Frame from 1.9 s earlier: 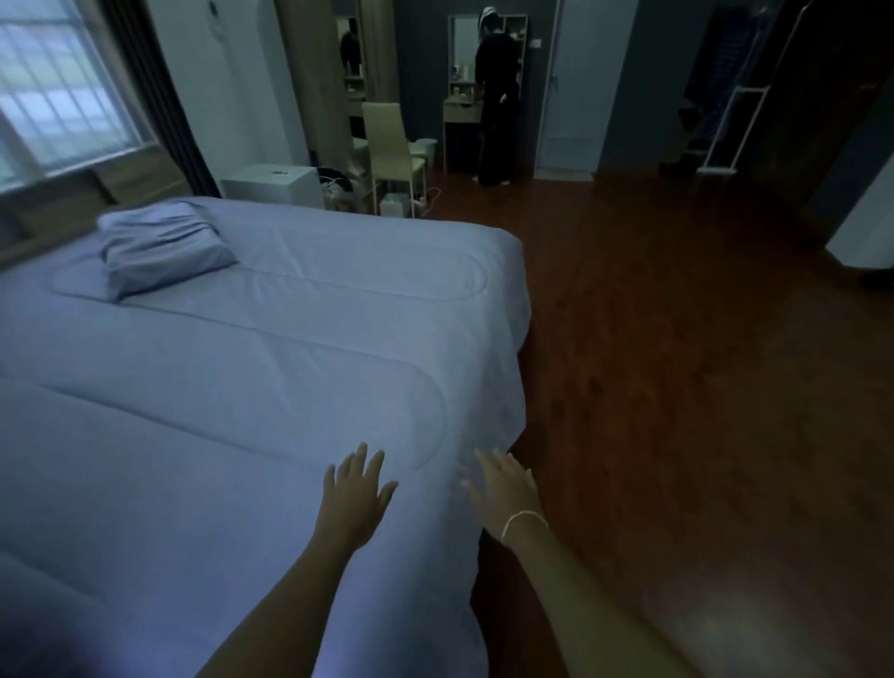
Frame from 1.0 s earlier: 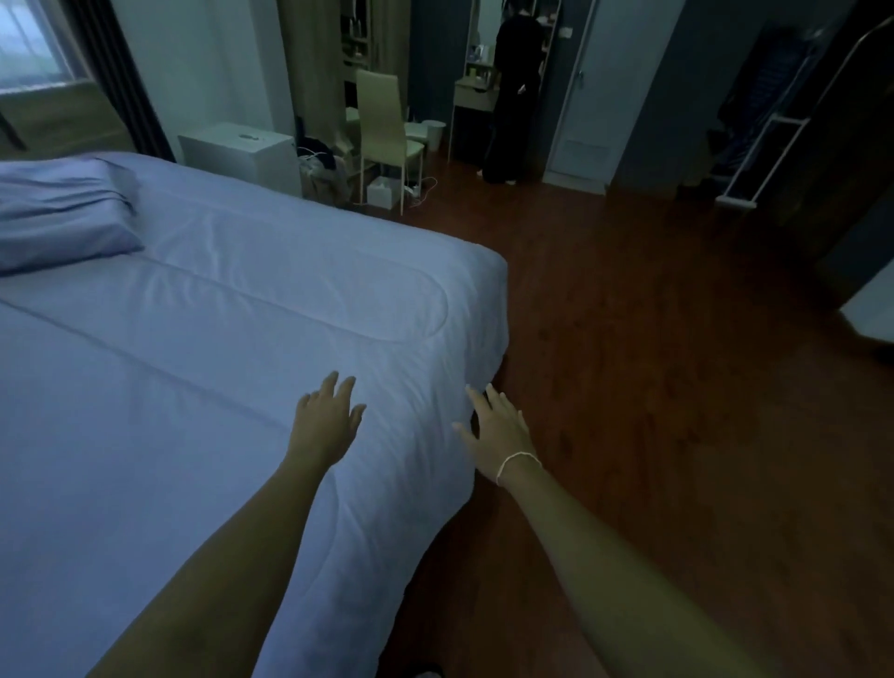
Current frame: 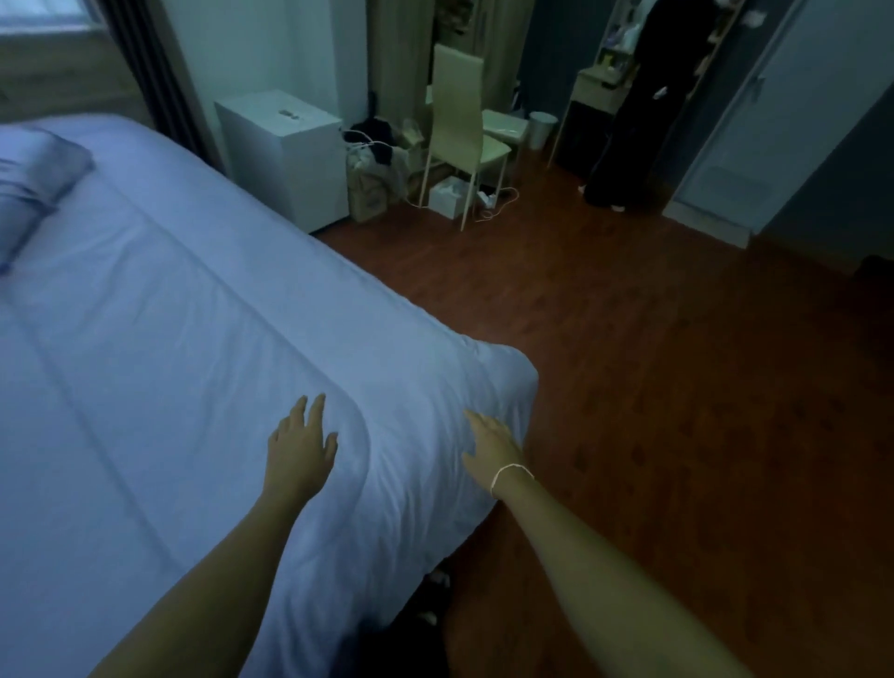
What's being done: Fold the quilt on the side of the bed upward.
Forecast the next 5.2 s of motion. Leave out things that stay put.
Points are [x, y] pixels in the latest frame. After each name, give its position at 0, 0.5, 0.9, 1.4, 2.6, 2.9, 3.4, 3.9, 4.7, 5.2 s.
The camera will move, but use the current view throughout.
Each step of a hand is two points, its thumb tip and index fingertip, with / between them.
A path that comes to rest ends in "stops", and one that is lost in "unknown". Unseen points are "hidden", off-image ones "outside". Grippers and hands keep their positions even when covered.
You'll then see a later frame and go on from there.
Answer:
lavender quilt: [168, 363] [168, 363] [168, 363] [319, 381] [293, 431] [274, 448] [158, 394] stops
left hand: [333, 435]/[316, 400] [415, 353]/[396, 333] [425, 348]/[399, 341] [445, 348]/[414, 349] [355, 491]/[330, 525] [356, 387]/[325, 387] [388, 410]/[346, 420] [385, 267]/[344, 259] [423, 195]/[394, 187] [333, 125]/[309, 119]
right hand: [469, 450]/[469, 409] [505, 353]/[490, 329] [493, 356]/[472, 340] [484, 358]/[483, 364] [443, 341]/[448, 326] [382, 366]/[370, 348] [427, 348]/[415, 332] [418, 257]/[402, 239] [446, 182]/[429, 167] [360, 123]/[347, 110]

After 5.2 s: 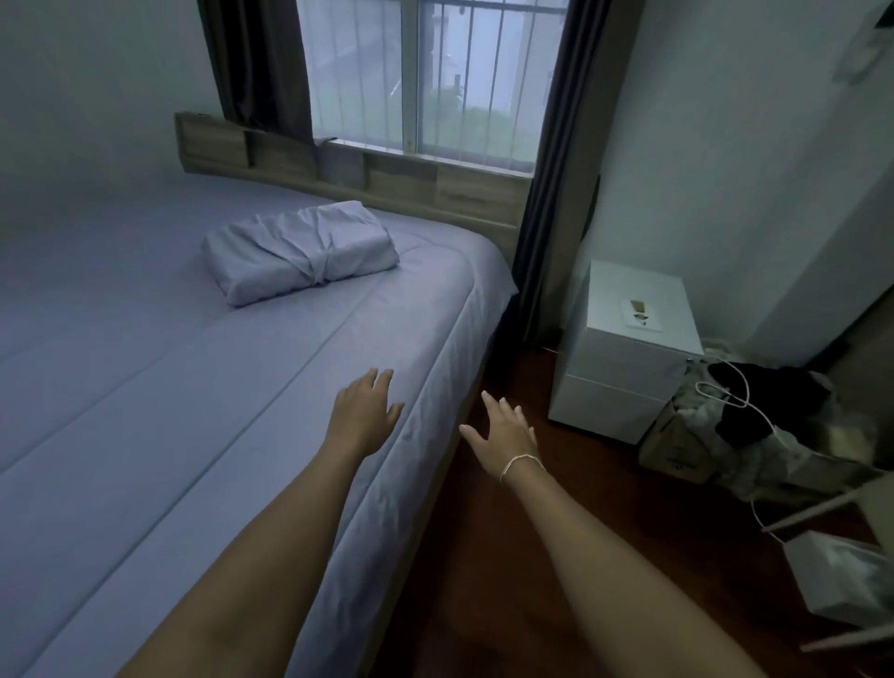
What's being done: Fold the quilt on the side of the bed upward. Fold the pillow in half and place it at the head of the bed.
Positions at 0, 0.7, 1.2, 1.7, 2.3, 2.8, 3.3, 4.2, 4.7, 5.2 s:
lavender quilt: [196, 391] [196, 391] [196, 391] [196, 391] [391, 306] [393, 300] [391, 301] [385, 314] [299, 315] [299, 315]
left hand: [399, 401]/[385, 371] [473, 239]/[460, 230] [455, 225]/[446, 224] [475, 238]/[456, 242] [472, 244]/[466, 245] [480, 246]/[472, 239] [479, 244]/[471, 238] [476, 260]/[462, 250] [455, 240]/[440, 242] [391, 244]/[373, 241]
right hand: [463, 424]/[488, 389] [527, 263]/[534, 242] [507, 233]/[511, 223] [497, 246]/[498, 248] [500, 259]/[499, 262] [500, 257]/[503, 264] [498, 265]/[495, 276] [479, 252]/[481, 250] [465, 237]/[464, 232] [403, 225]/[401, 227]

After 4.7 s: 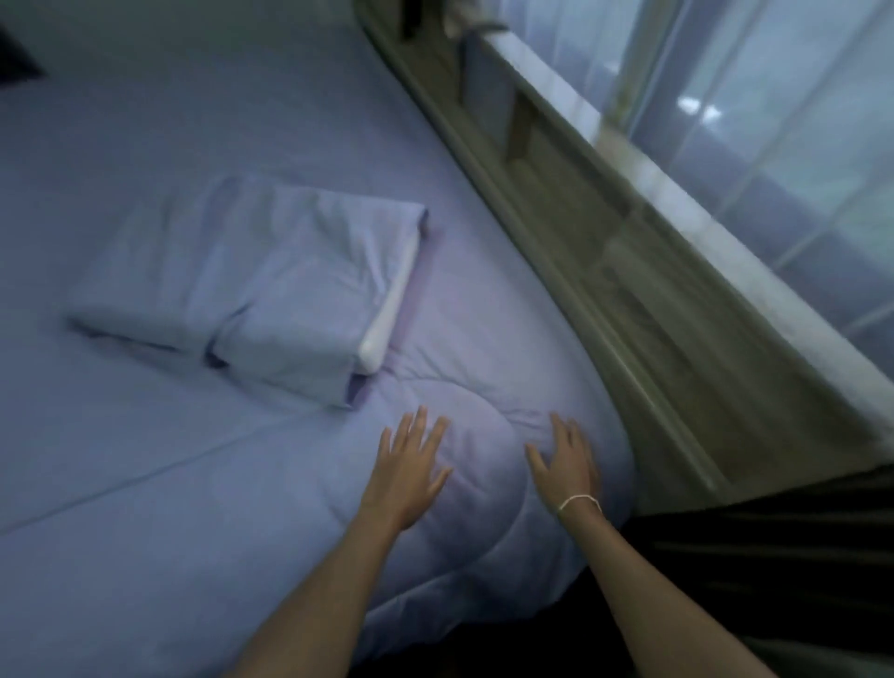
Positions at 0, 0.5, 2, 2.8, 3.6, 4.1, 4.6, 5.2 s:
pillow in lavender pillowcase: [258, 282] [258, 282] [248, 324] [267, 347] [280, 368] [297, 392] [313, 395] [308, 412]
left hand: [448, 472]/[435, 433] [222, 434]/[200, 398] [65, 414]/[48, 411] [97, 583]/[96, 592] [110, 622]/[99, 635] [79, 485]/[93, 472] [168, 438]/[160, 414] [136, 442]/[92, 437]
right hand: [527, 445]/[553, 416] [349, 365]/[380, 347] [359, 347]/[346, 329] [406, 425]/[401, 429] [371, 474]/[388, 472] [237, 420]/[256, 385] [262, 381]/[287, 346] [274, 391]/[299, 341]

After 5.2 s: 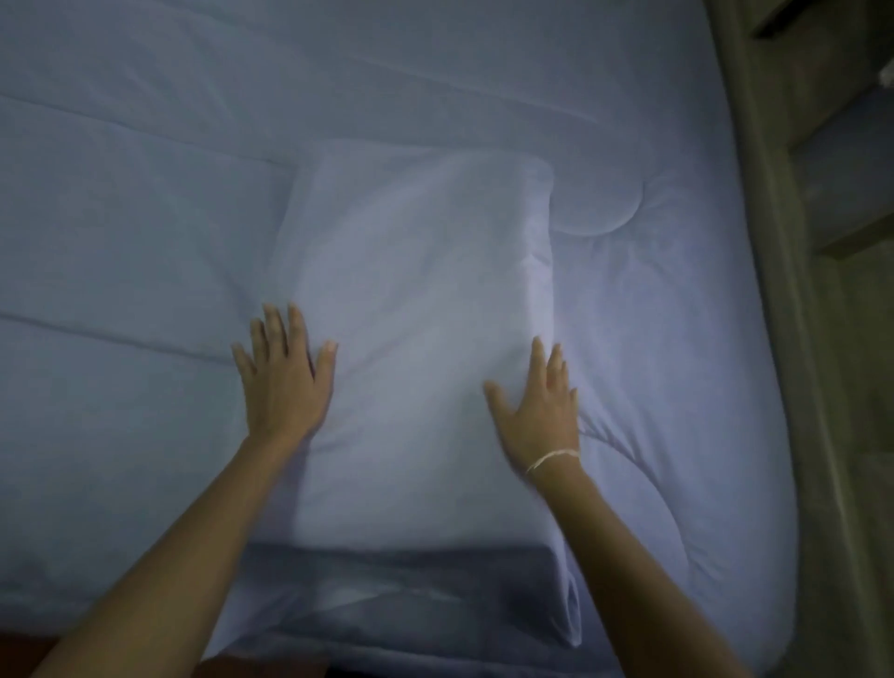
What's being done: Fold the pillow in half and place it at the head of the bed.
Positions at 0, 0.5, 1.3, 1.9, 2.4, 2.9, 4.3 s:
pillow in lavender pillowcase: [416, 356] [410, 346] [408, 401] [427, 413] [408, 410] [413, 406] [864, 471]
left hand: [327, 347]/[287, 313] [268, 435]/[232, 481] [307, 467]/[302, 410] [359, 261]/[350, 227] [287, 369]/[240, 337] [289, 366]/[272, 383] [779, 504]/[745, 491]
right hand: [491, 385]/[541, 344] [507, 491]/[547, 502] [437, 504]/[456, 451] [482, 278]/[504, 250] [494, 396]/[544, 383] [517, 395]/[520, 415] outside

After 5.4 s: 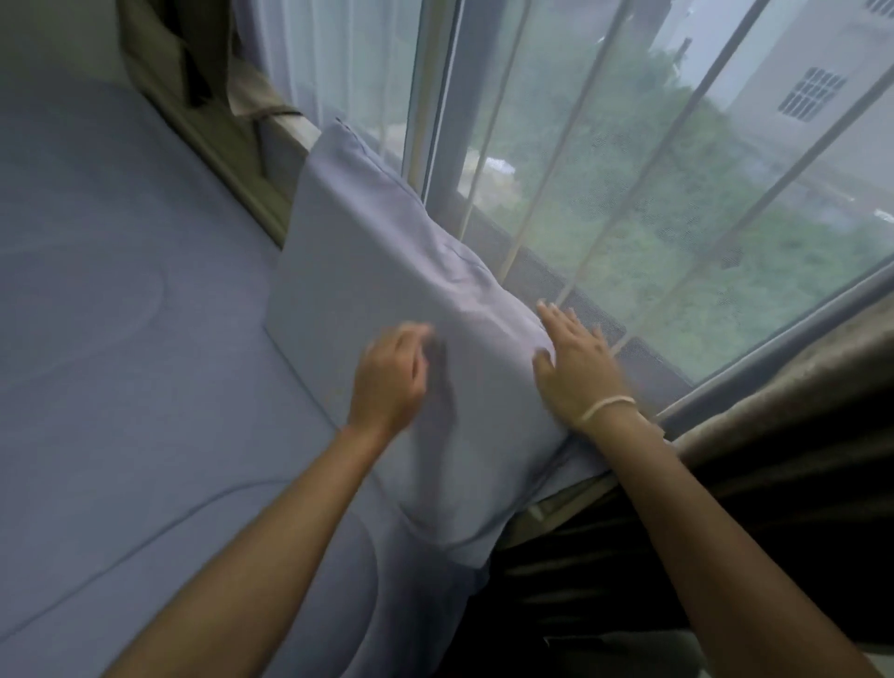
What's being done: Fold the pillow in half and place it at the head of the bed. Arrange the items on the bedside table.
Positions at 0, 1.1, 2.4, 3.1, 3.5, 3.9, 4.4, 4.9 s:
pillow in lavender pillowcase: [419, 343] [576, 669] stops
left hand: [416, 351]/[424, 334] [385, 374]/[365, 333] outside outside outside outside outside outside
right hand: [541, 347]/[541, 296] [508, 391]/[536, 357] outside outside outside outside outside outside

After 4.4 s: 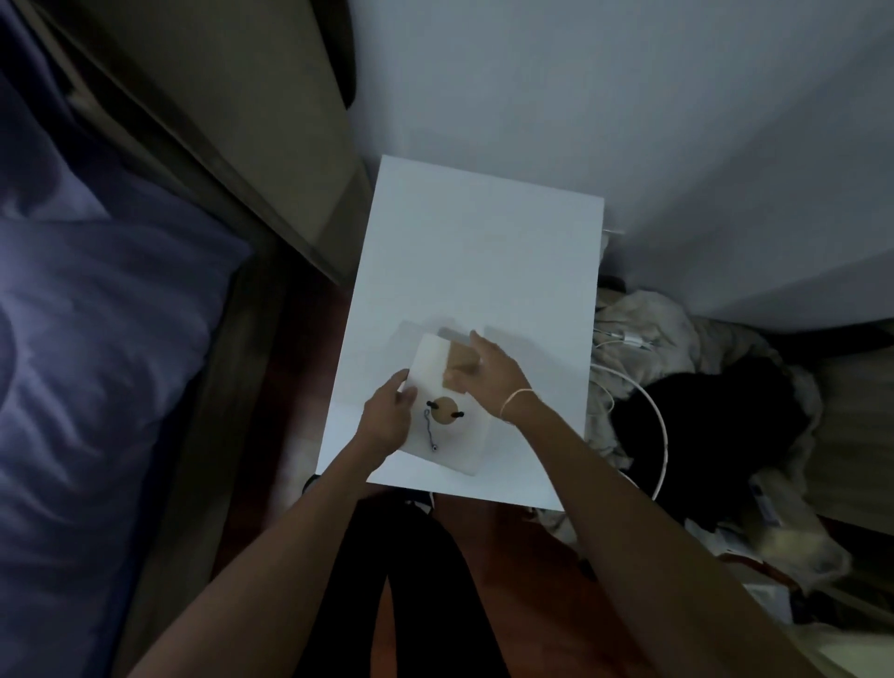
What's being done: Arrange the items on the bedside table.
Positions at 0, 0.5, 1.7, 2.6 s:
small white picture frame with stand: [447, 401] [447, 389] [477, 286] [488, 195]
left hand: [410, 386]/[411, 371] [411, 370]/[417, 363] [428, 299]/[449, 275] [456, 236]/[448, 188]
right hand: [446, 374]/[469, 336] [455, 360]/[463, 326] [503, 304]/[507, 301] [505, 237]/[523, 208]

